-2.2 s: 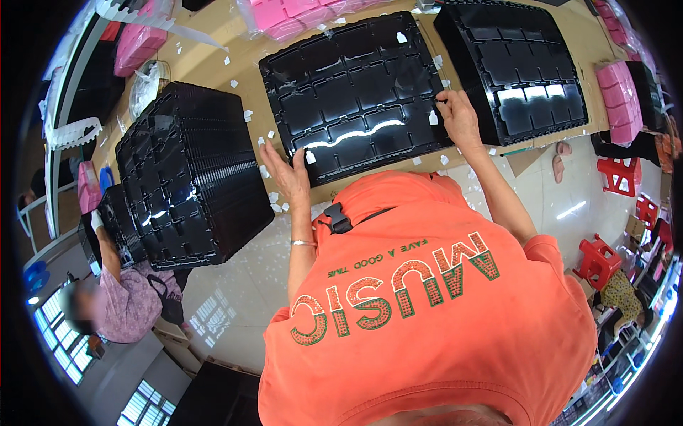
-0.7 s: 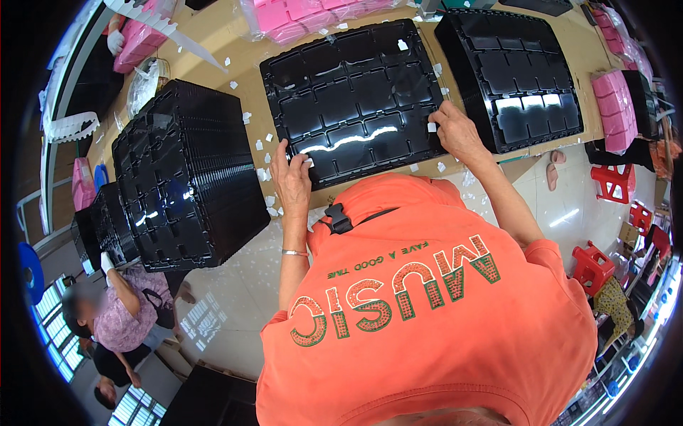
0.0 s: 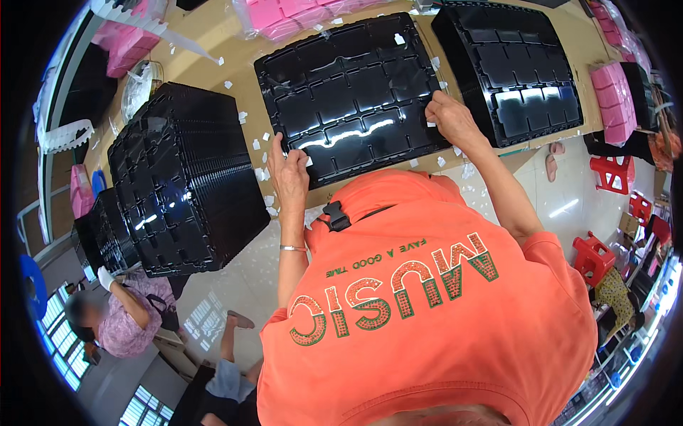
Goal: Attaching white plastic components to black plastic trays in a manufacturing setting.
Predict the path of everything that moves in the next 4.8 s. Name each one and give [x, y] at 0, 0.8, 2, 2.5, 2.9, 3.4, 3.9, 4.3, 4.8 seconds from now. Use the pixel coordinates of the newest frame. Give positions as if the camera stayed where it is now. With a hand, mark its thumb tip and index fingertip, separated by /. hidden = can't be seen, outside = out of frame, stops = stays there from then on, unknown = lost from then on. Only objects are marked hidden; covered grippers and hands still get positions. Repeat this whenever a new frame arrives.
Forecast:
left hand: [304, 157]/[301, 156] [281, 176]/[277, 174] [329, 37]/[327, 28] [330, 31]/[322, 31] [291, 72]/[283, 65] [256, 41]/[253, 39] [272, 30]/[258, 30] [262, 17]/[258, 16] outside/[260, 7]
right hand: [435, 113]/[436, 114] [430, 61]/[424, 57] [403, 40]/[404, 40] [404, 43]/[404, 43] [459, 144]/[462, 146] outside outside outside outside

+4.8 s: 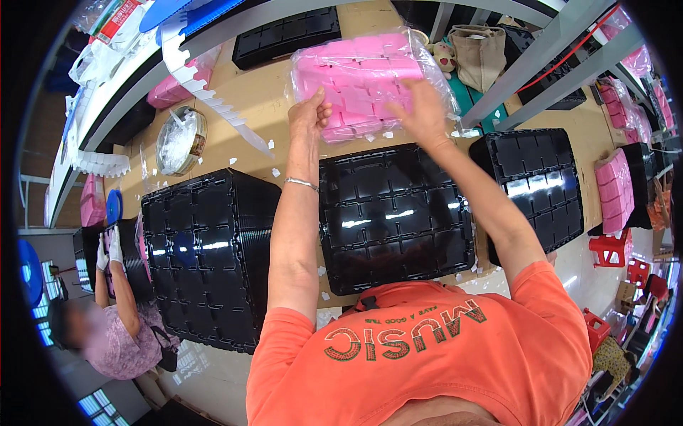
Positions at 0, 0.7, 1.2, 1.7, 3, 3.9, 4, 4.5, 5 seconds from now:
pink slotted foam sheet: [357, 87] [349, 107] [364, 145] [391, 200] [396, 216] stops
left hand: [323, 88]/[322, 99] [305, 142]/[306, 145] [314, 184]/[313, 193] [338, 253]/[334, 262] [337, 282]/[326, 287] [362, 289]/[350, 275] [363, 287]/[351, 273] [358, 205]/[342, 184] [354, 197]/[336, 178]
right hand: [394, 102]/[407, 82] [426, 108]/[432, 105] [433, 147]/[442, 134] [458, 234]/[462, 219] [469, 255]/[477, 231] [468, 264]/[459, 248] [467, 261]/[457, 245] [434, 189]/[440, 165] [430, 173]/[437, 152]

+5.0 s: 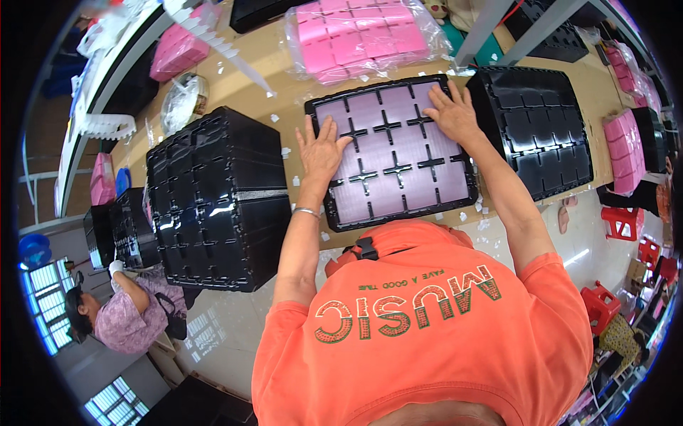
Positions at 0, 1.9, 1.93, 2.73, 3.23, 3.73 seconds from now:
black plastic tray: [392, 151] [555, 156] [552, 152] [539, 131] stops
white notched strip of adhesive tabs: [208, 54] [208, 54] [208, 54] [208, 54] [213, 25] [213, 46]
left hand: [351, 139]/[332, 122] [501, 170]/[509, 167] [501, 169]/[507, 166] [482, 155]/[499, 145] [253, 62]/[244, 57] [259, 83]/[263, 82]
right hand: [426, 113]/[432, 93] [607, 169]/[603, 157] [601, 169]/[599, 158] [585, 151]/[585, 139] [467, 69]/[463, 56] [244, 71]/[260, 69]

